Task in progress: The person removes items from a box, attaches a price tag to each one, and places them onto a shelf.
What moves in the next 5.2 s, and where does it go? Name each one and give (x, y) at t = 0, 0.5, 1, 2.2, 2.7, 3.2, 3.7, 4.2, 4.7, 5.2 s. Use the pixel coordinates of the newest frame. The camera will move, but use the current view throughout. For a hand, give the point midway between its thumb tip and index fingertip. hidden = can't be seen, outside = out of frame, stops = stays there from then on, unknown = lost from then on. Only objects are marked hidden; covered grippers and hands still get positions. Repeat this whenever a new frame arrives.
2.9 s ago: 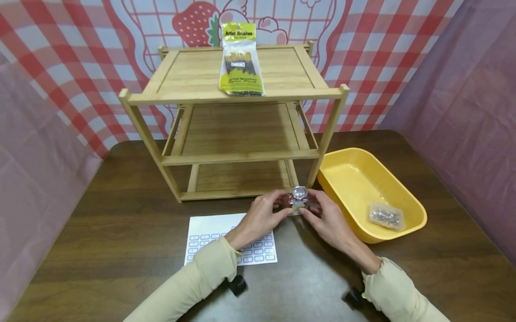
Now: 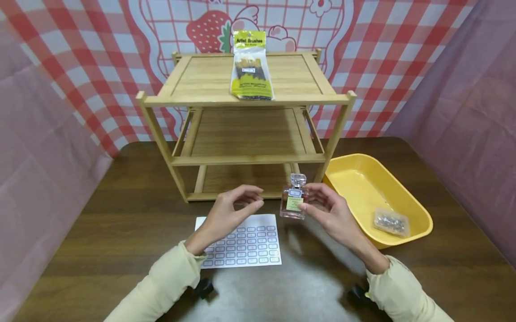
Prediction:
glass perfume bottle: (294, 199) (290, 194) (285, 187) (277, 175) (274, 171) (272, 167) (269, 165) (267, 160) (262, 153) (260, 145)
left hand: (268, 198) (245, 193) (222, 189) (176, 169) (168, 159) (167, 153) (174, 149) (178, 151) stops
right hand: (306, 197) (303, 192) (298, 186) (290, 175) (288, 170) (285, 167) (282, 164) (281, 160) (276, 152) (272, 144)

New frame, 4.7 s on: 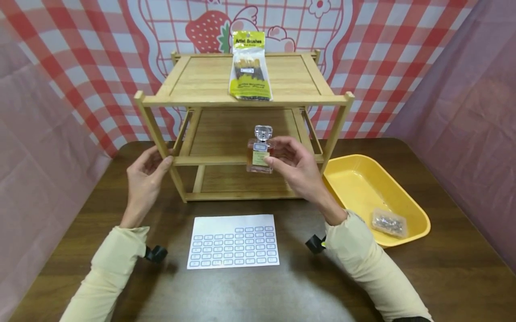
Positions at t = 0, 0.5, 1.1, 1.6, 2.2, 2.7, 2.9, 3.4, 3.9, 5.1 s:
glass perfume bottle: (260, 153) (258, 145) (253, 141) (251, 137) (247, 136) stops
right hand: (274, 153) (271, 145) (264, 139) (262, 135) (258, 132) (256, 133) (256, 133) (256, 133) (257, 134) (279, 153)

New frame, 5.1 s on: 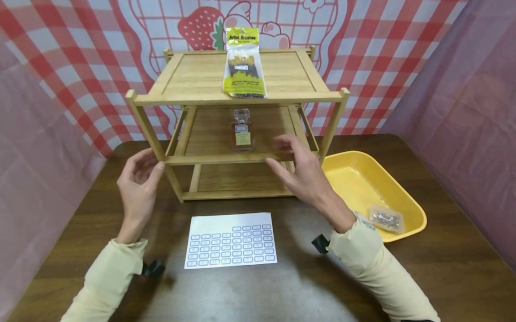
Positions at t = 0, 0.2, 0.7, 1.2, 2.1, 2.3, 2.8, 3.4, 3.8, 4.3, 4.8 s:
left hand: (166, 156) (163, 160) (185, 171) (211, 180) (245, 188) (250, 188) (263, 190) (276, 189) (288, 191) (300, 192) (308, 195)
right hand: (275, 151) (281, 155) (292, 166) (306, 175) (335, 184) (340, 186) (356, 189) (371, 192) (377, 195) (383, 198) (385, 200)

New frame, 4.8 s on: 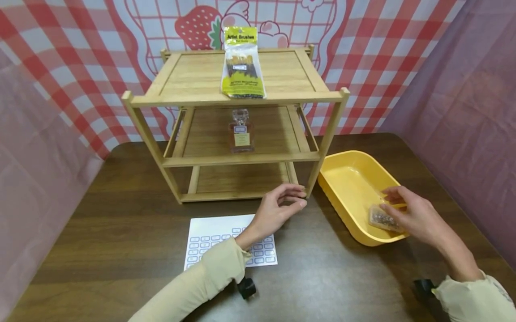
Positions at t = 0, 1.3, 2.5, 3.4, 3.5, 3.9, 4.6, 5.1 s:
small clear plastic box of metal parts: (386, 219) (386, 219) (386, 218) (382, 219) (382, 219) (382, 219) (380, 220) (374, 217)
left hand: (309, 195) (334, 202) (342, 200) stops
right hand: (385, 199) (385, 205) (383, 207) (382, 212) (381, 213) (379, 217) (376, 213) (370, 210)

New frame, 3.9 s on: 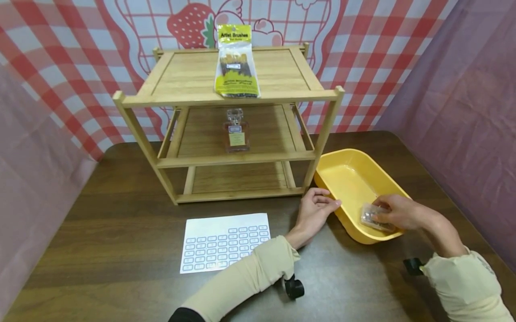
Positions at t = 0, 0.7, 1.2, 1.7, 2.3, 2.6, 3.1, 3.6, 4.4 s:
small clear plastic box of metal parts: (377, 217) (376, 218) (371, 216) (370, 206) (371, 201) (369, 199) (354, 203) (343, 206) (325, 215)
left hand: (339, 197) (339, 197) (339, 197) (339, 197) (336, 196) (331, 195) (315, 203) (290, 205) (256, 203)
right hand: (375, 215) (372, 211) (366, 208) (369, 197) (371, 193) (370, 191) (355, 195) (345, 197) (324, 206)

